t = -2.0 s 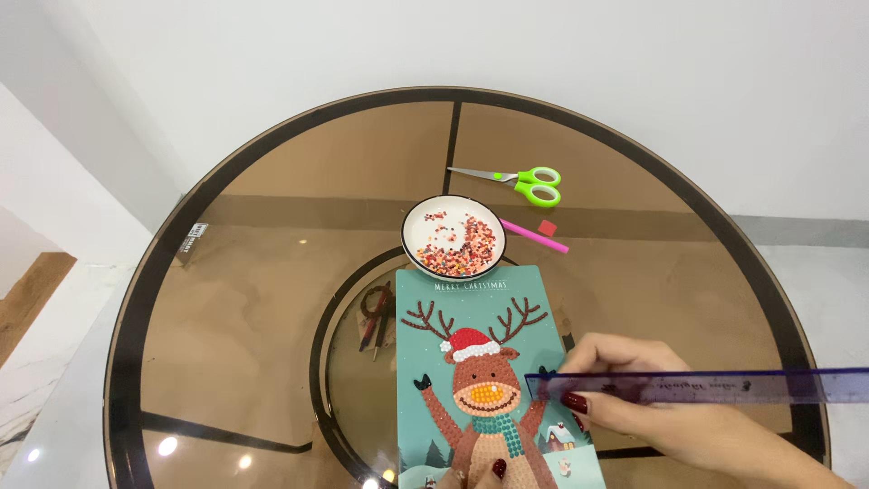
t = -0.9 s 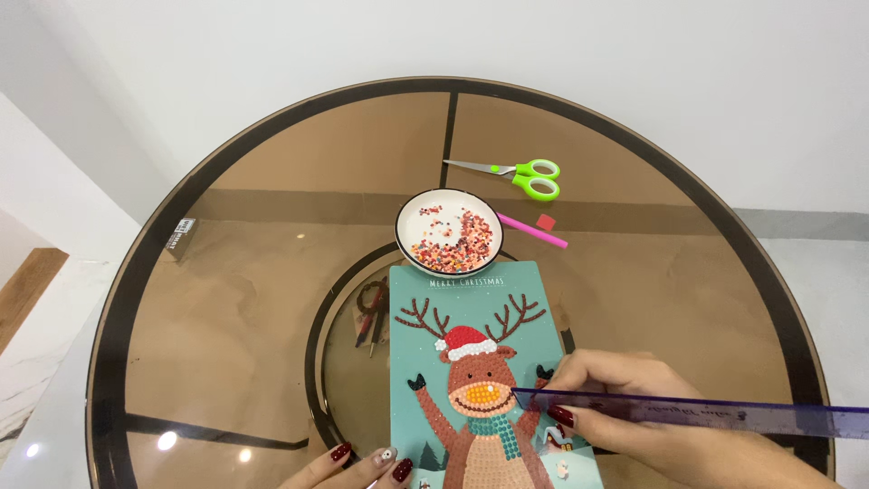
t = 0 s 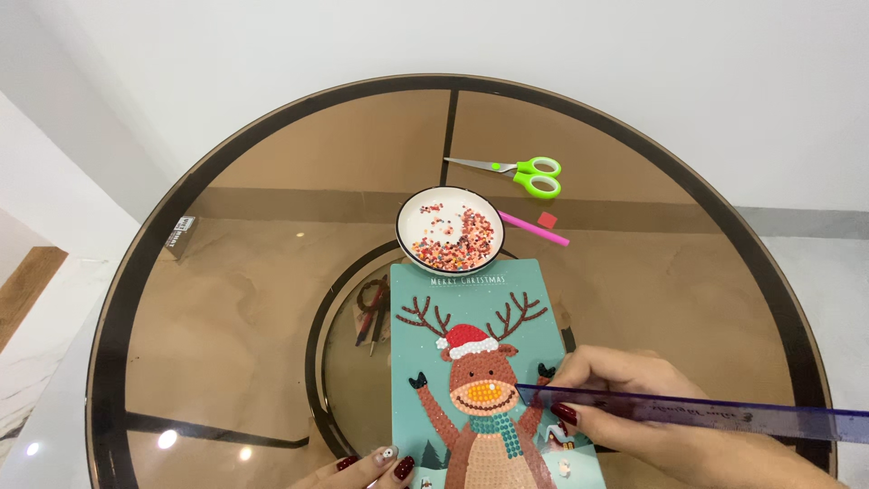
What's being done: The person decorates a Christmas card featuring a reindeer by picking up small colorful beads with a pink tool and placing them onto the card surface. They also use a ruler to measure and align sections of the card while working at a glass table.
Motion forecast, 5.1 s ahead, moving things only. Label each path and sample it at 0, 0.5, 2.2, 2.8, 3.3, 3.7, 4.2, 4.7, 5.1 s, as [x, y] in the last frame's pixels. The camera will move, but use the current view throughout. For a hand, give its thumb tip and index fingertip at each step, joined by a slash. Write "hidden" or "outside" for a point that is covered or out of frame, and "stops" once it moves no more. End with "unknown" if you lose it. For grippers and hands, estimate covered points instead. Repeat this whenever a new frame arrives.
left hand: [375, 484]/[405, 459] [367, 451]/[394, 442] [379, 486]/[410, 464] [367, 472]/[401, 455] outside/[408, 462] [381, 471]/[409, 452] [388, 487]/[413, 467] [387, 485]/[414, 466] outside/[411, 469]
right hand: [572, 409]/[567, 416] [572, 413]/[563, 421] [563, 415]/[556, 417] [564, 417]/[555, 422] [564, 415]/[554, 415] [563, 418]/[553, 420] [561, 420]/[553, 422] stops

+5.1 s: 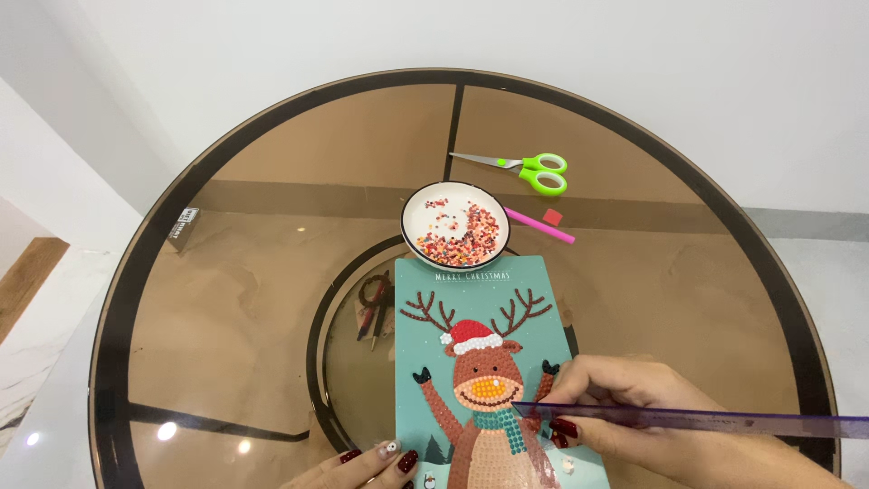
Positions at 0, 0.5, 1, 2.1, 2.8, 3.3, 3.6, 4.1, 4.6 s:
left hand: outside/[411, 464] [376, 470]/[413, 464] outside/[413, 464] [384, 474]/[413, 461] [387, 487]/[412, 462] [366, 457]/[406, 450] outside/[414, 470] [381, 488]/[413, 470] outside/[416, 468]
right hand: [563, 423]/[552, 422] [564, 413]/[553, 416] [565, 415]/[553, 418] [565, 419]/[551, 419] [582, 413]/[582, 416] [572, 420]/[563, 425] [570, 423]/[560, 429] [564, 429]/[557, 430] [574, 424]/[572, 434]

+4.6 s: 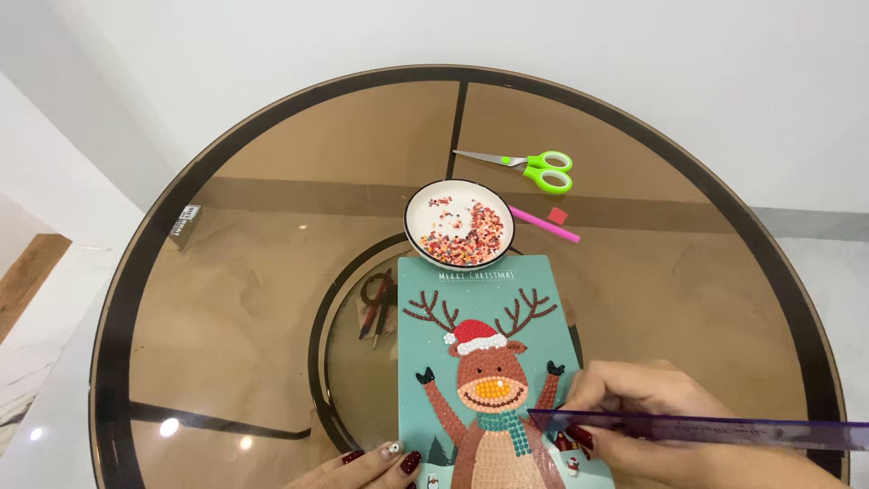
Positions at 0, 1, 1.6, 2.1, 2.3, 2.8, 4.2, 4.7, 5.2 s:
purple transparent ruler: [707, 431] [706, 425] [707, 427] [707, 423] [706, 425] [707, 426] [706, 423] [706, 425] [799, 325]
left hand: outside/[417, 469] [382, 475]/[410, 454] [384, 486]/[413, 464] [386, 486]/[410, 460] [387, 477]/[415, 461] [387, 487]/[415, 472] outside/[416, 465] [388, 479]/[413, 460] [370, 482]/[401, 460]
right hand: [578, 426]/[576, 436] [584, 426]/[581, 430] [600, 431]/[583, 438] [579, 419]/[577, 429] [590, 422]/[582, 427] [594, 423]/[582, 429] [582, 422]/[573, 427] [585, 423]/[571, 431] [743, 317]/[705, 267]

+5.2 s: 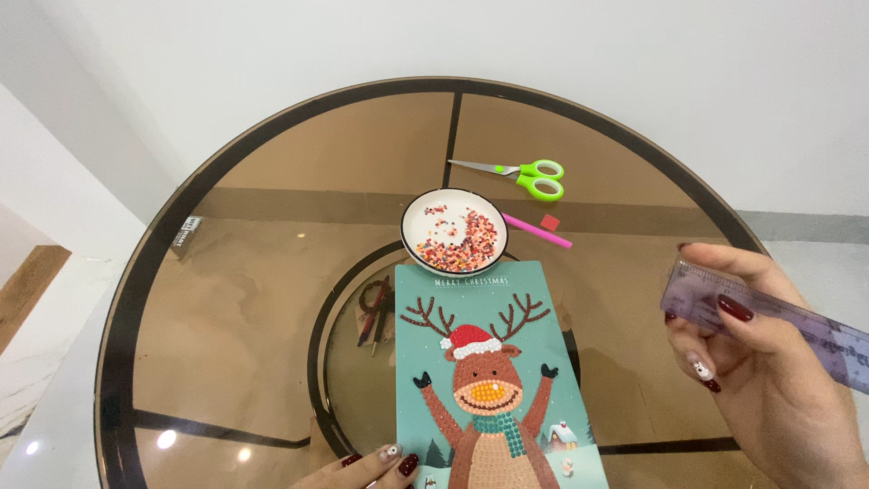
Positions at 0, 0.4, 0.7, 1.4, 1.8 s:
purple transparent ruler: [781, 326] [678, 466] [666, 457] [599, 462] [603, 467]
left hand: outside/[400, 467] outside/[415, 467] outside/[417, 469] [381, 487]/[413, 470] outside/[417, 469]
right hand: [728, 319]/[691, 272] [670, 488]/[640, 412] outside/[631, 436] [625, 488]/[591, 428] [587, 432]/[626, 482]

